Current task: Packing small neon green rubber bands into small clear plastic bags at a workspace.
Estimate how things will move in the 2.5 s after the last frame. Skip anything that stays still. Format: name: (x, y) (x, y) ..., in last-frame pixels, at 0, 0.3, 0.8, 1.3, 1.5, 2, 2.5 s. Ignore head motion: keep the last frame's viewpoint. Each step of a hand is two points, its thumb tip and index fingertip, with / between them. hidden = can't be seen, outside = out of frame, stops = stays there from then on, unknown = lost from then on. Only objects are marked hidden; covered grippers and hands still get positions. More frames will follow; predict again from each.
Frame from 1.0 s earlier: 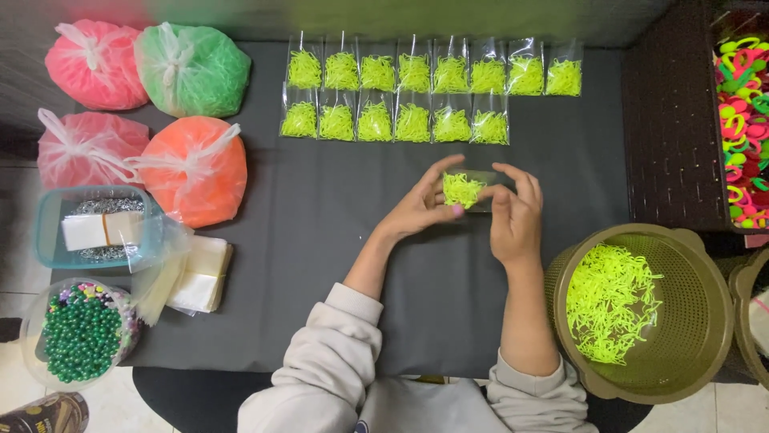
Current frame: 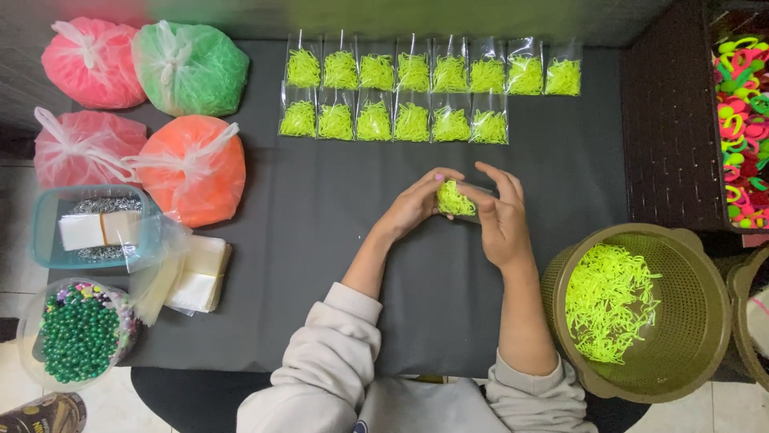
right hand: (487, 200)/(456, 188) (521, 200)/(478, 205) (488, 199)/(457, 199) (492, 200)/(457, 183) (496, 199)/(459, 178) (503, 196)/(465, 185) (511, 200)/(468, 180)

